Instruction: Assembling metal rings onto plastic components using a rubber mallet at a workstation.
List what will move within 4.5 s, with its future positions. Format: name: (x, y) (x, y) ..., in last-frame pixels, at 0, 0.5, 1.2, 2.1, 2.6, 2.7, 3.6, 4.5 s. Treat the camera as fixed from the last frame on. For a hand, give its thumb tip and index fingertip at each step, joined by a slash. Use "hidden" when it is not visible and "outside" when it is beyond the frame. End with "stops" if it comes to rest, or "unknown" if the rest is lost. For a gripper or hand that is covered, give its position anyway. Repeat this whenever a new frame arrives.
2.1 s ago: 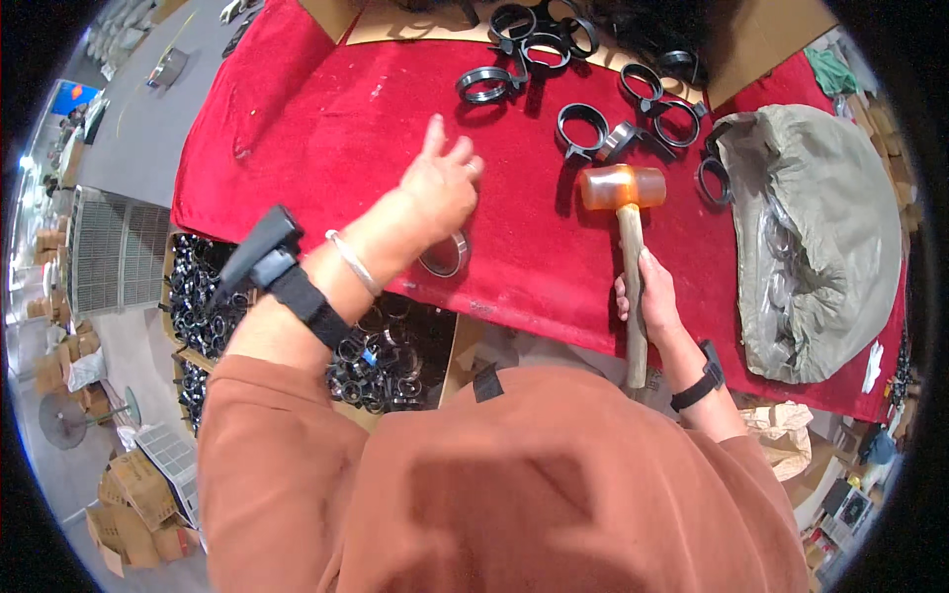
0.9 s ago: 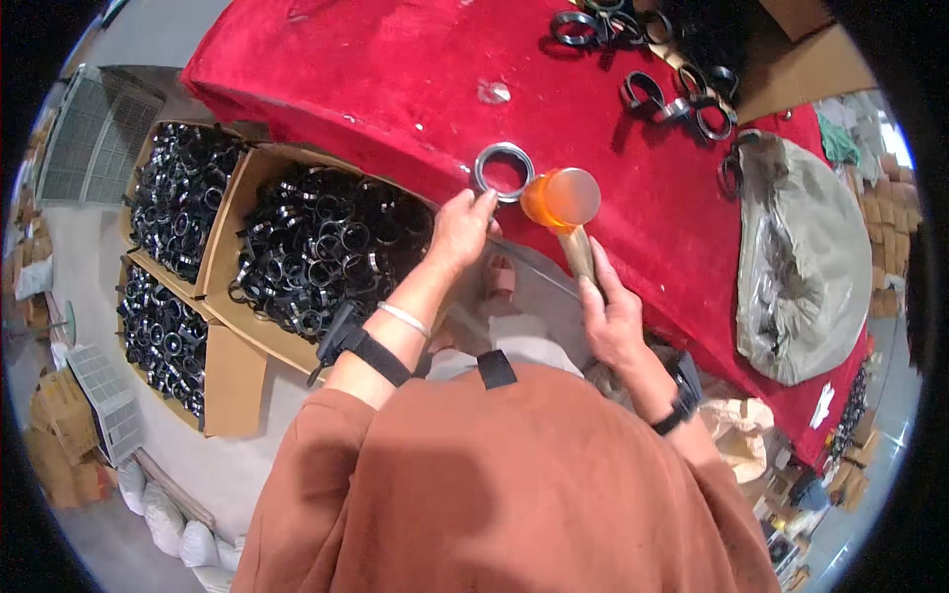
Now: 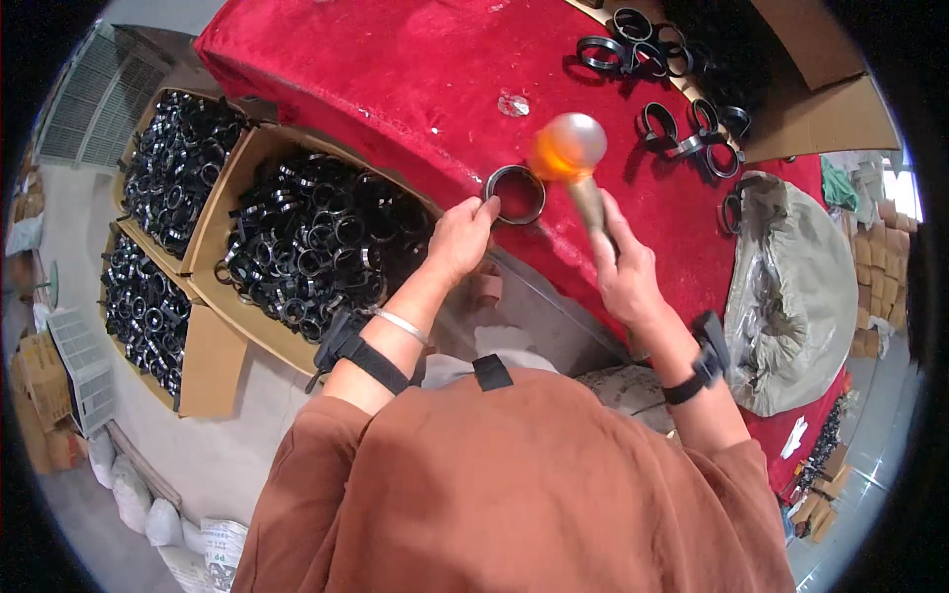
orange rubber mallet with wooden handle: (583, 190) (544, 165) (601, 194) (588, 249) (642, 250) (616, 265) (558, 165) (668, 270)
black plastic holder with metal ring: (515, 194) (518, 205) (487, 191) (467, 181) (504, 190) (516, 189) (524, 193) hidden
left hand: (494, 201)/(489, 229) (492, 204)/(489, 231) (469, 194)/(475, 213) (453, 188)/(460, 206) (483, 198)/(496, 227) (493, 198)/(504, 227) (502, 200)/(507, 225) (520, 170)/(496, 122)
right hand: (613, 226)/(621, 181) (565, 200)/(566, 173) (604, 250)/(616, 214) (583, 297)/(596, 263) (618, 303)/(639, 261) (600, 314)/(623, 276) (570, 213)/(580, 177) (662, 308)/(671, 283)

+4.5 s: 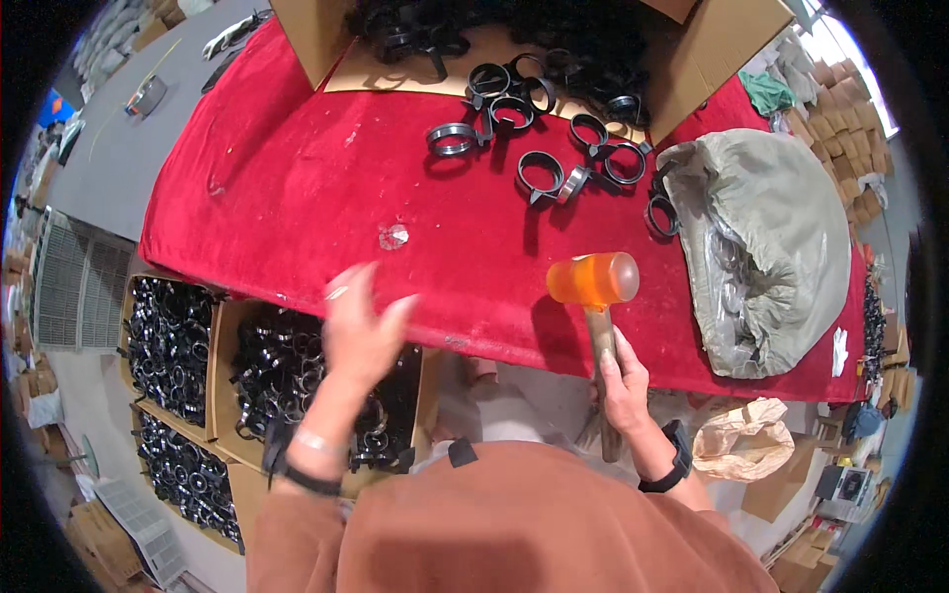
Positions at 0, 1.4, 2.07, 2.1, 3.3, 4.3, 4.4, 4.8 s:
orange rubber mallet with wooden handle: (598, 314) (525, 301) (513, 304) (509, 287) (461, 280) (508, 355) (511, 352) (498, 354)
black plastic holder with metal ring: (540, 175) (443, 320) (432, 311) (430, 313) (435, 312) (434, 310) (432, 315) (435, 306)
left hand: (411, 302)/(373, 268) (431, 340)/(426, 357) (425, 332)/(422, 353) (423, 334)/(421, 354) (409, 325)/(421, 344) (407, 329)/(424, 345) (403, 321)/(418, 339) (410, 324)/(430, 338)
right hand: (603, 356)/(608, 323) (527, 359)/(530, 313) (516, 376)/(513, 319) (509, 367)/(508, 304) (478, 327)/(475, 289) (521, 409)/(523, 367) (523, 402)/(523, 359) (509, 401)/(509, 361)

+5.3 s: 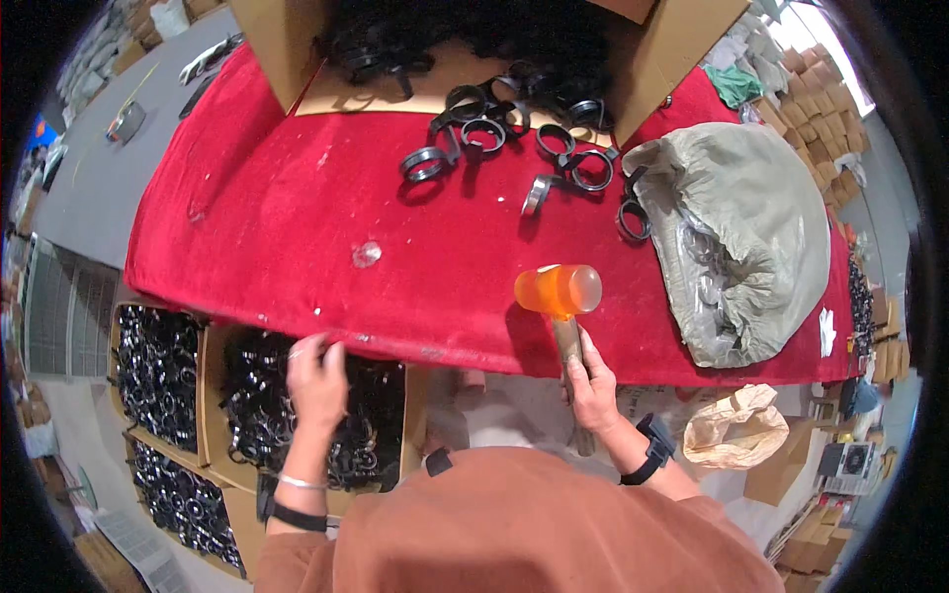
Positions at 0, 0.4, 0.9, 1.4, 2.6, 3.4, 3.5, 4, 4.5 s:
orange rubber mallet with wooden handle: (564, 322) (634, 303) (655, 233) (507, 208) (482, 189) (488, 202) (488, 202) (488, 202) (474, 205)
black plastic holder with metal ring: (537, 194) (536, 201) (535, 210) (448, 277) (459, 237) stops
black plastic holder with metal ring: (633, 219) (633, 219) (633, 219) (521, 212) (437, 244) (415, 261) (416, 259) (413, 258) (421, 255)
black plastic holder with metal ring: (590, 169) (590, 169) (590, 169) (590, 169) (413, 178) (394, 193) stops
black plastic holder with metal ring: (555, 141) (555, 141) (555, 141) (555, 141) (555, 141) (545, 137) (544, 150) (483, 206) (491, 187)
left hand: (336, 349)/(324, 339) (575, 179)/(575, 161) (511, 221)/(503, 209) (418, 275)/(395, 246) (420, 276)/(413, 243) (404, 283)/(396, 251) (406, 284)/(396, 250) (404, 283)/(398, 250) (423, 275)/(406, 250)
right hand: (569, 362)/(578, 327) (630, 341)/(639, 318) (646, 251)/(657, 242) (516, 252)/(516, 222) (490, 237)/(492, 209) (583, 124)/(574, 127) (599, 137)/(590, 138) (542, 203)/(536, 219) (495, 272)/(507, 247)

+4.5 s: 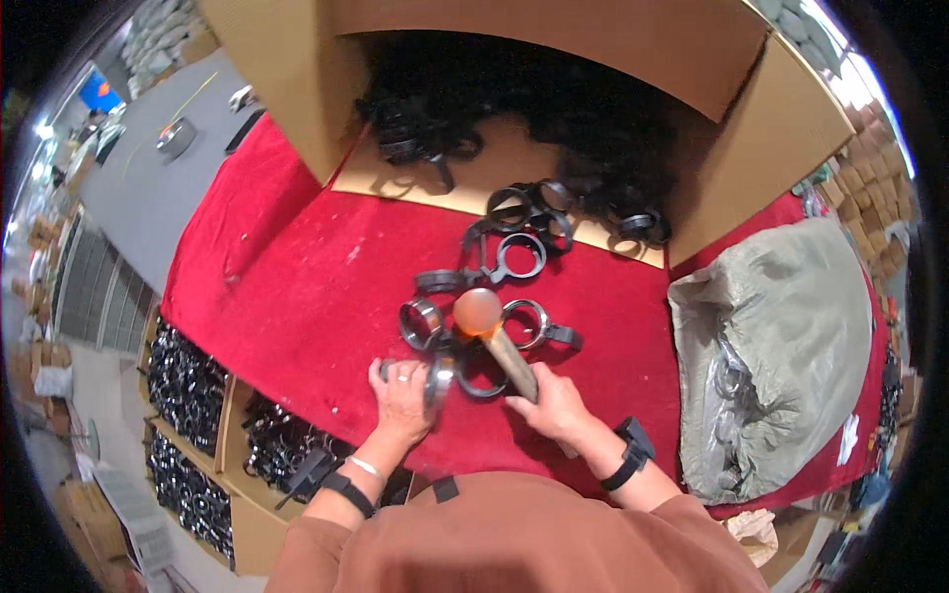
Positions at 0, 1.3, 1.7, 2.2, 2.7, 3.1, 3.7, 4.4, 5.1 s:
orange rubber mallet with wooden handle: (497, 341) (473, 507) (457, 483) (379, 450) (450, 444) (492, 464) (465, 512) (421, 436) (473, 462)
black plastic holder with metal ring: (439, 380) (434, 431) (433, 432) (435, 437) stops
left hand: (441, 390)/(427, 368) (413, 451)/(422, 465) (413, 453)/(425, 466) (416, 452)/(422, 468) (415, 449)/(432, 462) (405, 450)/(424, 460) (414, 450)/(432, 462) stops
right hand: (509, 404)/(527, 375) (509, 537)/(517, 499) (502, 519)/(503, 479) (434, 488)/(420, 448) (485, 490)/(490, 446) (516, 501)/(528, 458) (503, 532)/(505, 501) (461, 475)/(464, 434) (503, 493)/(509, 458)

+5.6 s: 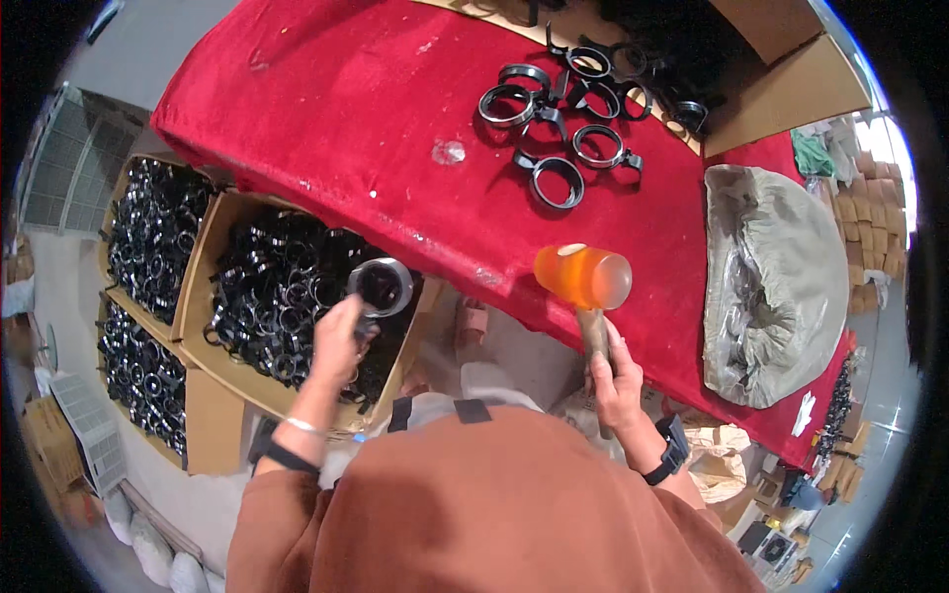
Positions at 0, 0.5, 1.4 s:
black plastic holder with metal ring: (556, 182) (556, 182) (492, 251)
left hand: (354, 299)/(371, 311) (526, 174)/(536, 151) (479, 272)/(463, 294)

